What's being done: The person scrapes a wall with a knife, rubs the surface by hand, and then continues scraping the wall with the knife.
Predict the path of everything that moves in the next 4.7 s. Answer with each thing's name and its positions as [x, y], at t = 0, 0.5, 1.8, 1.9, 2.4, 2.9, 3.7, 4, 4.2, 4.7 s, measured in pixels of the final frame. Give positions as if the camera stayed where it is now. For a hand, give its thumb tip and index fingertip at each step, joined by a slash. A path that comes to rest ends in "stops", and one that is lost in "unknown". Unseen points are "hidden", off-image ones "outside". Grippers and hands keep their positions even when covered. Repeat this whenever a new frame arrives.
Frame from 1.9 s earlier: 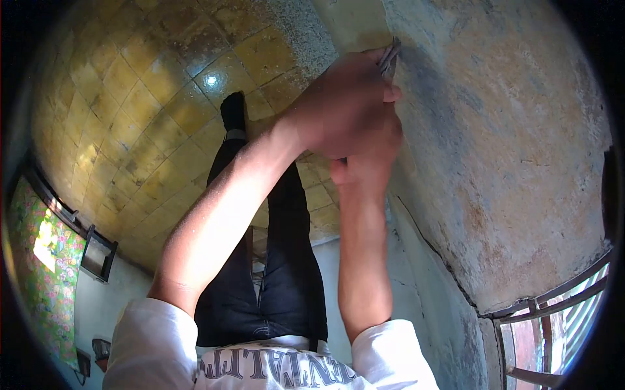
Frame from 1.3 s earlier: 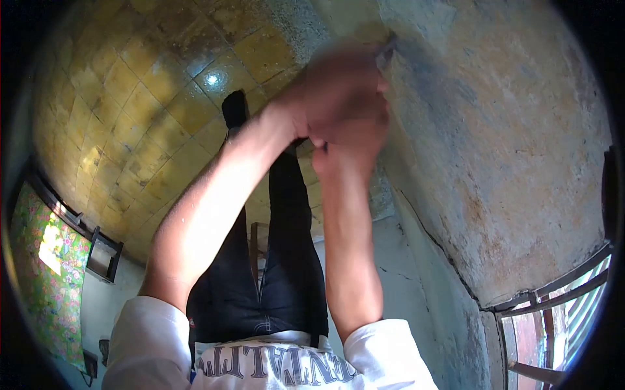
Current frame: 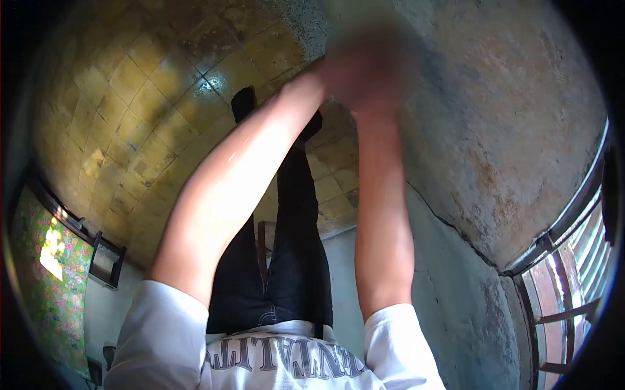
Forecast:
left hand: [404, 56]/[397, 59] [403, 81]/[409, 86] [398, 48]/[395, 47] [400, 45]/[395, 44] [394, 36]/[390, 39] [394, 36]/[390, 39] [392, 29]/[385, 37] [394, 28]/[385, 36] [391, 31]/[383, 37] [386, 28]/[378, 36]
right hand: [389, 58]/[371, 61] [393, 105]/[380, 119] [381, 58]/[367, 72] [381, 56]/[368, 69] [380, 47]/[367, 65] [376, 47]/[361, 60] [379, 38]/[363, 51] [379, 36]/[362, 54] [382, 42]/[365, 59] [372, 35]/[351, 54]

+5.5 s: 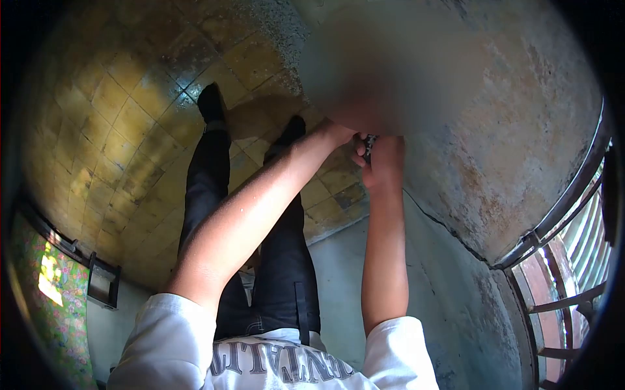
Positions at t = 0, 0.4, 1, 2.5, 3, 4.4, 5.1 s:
scraper knife with dark speckled handle: [370, 141] [368, 113] [368, 108] [353, 103] [375, 105] [385, 91] [381, 89]
small pale flat blade: hidden [376, 71] [379, 73] [368, 63] hidden [366, 59] [365, 55]
left hand: [389, 92]/[385, 96] [391, 80]/[384, 90] [387, 83]/[381, 85] [372, 74]/[368, 67] [376, 75]/[382, 85] [383, 56]/[391, 70] [382, 51]/[388, 68]
right hand: [381, 109]/[366, 121] [377, 98]/[359, 113] [376, 103]/[357, 110] [356, 93]/[342, 104] [374, 112]/[364, 115] [373, 104]/[371, 110] [370, 91]/[364, 107]

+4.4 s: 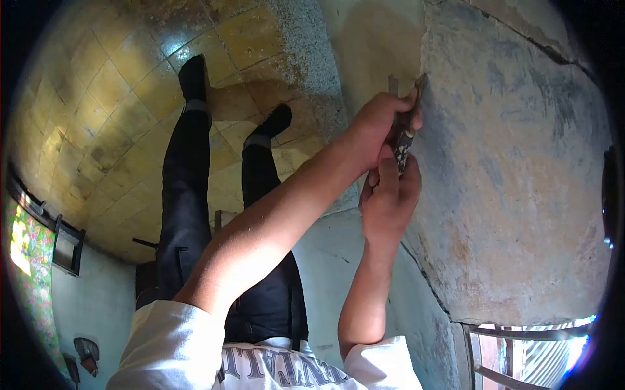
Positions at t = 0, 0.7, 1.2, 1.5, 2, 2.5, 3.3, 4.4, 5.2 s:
scraper knife with dark speckled handle: [405, 136] [401, 132] [402, 135] [398, 140] [384, 171] [389, 159] [379, 172] [398, 154] [393, 155]
small pale flat blade: [394, 87] [393, 79] [394, 81] [391, 86] [380, 127] [393, 137] [395, 124] [399, 141] [396, 132]
left hand: [415, 89]/[419, 111] [415, 82]/[415, 105] [415, 82]/[417, 97] [403, 87]/[410, 98] [400, 133]/[395, 135] [405, 155]/[399, 127] [399, 138]/[396, 128] [410, 148]/[410, 112] [406, 139]/[395, 134]
right hand: [388, 153]/[382, 157] [389, 135]/[375, 152] [388, 139]/[374, 152] [385, 137]/[371, 157] [376, 173]/[366, 182] [390, 162]/[373, 170] [394, 161]/[371, 168] [385, 150]/[375, 147] [379, 150]/[365, 157]

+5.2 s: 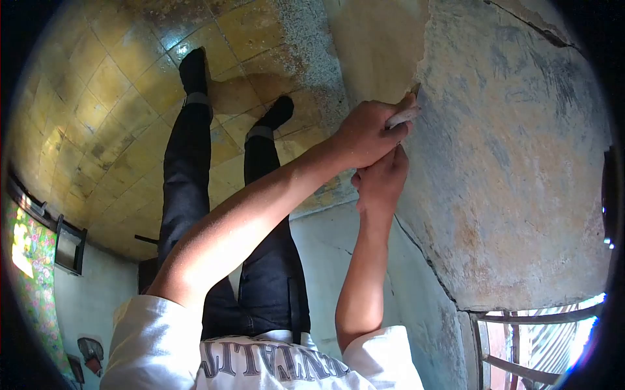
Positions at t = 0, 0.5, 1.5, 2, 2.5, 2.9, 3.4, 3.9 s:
scraper knife with dark speckled handle: [398, 139] [380, 121] [370, 176] [388, 152] [398, 155] [392, 145] stops
small pale flat blade: [401, 117] [386, 93] [385, 135] [389, 120] [400, 123] [397, 111] stops
left hand: [412, 124]/[400, 119] [394, 107]/[385, 109] [392, 150]/[382, 150] [402, 138]/[394, 138] [406, 133]/[397, 141] [403, 127]/[397, 129] [407, 137]/[400, 130] [400, 134]/[393, 130]
right hand: [384, 135]/[370, 143] [369, 114]/[356, 124] [372, 167]/[362, 173] [388, 152]/[366, 169] [401, 152]/[380, 171] [396, 144]/[372, 162] [390, 148]/[367, 163] [384, 143]/[366, 156]

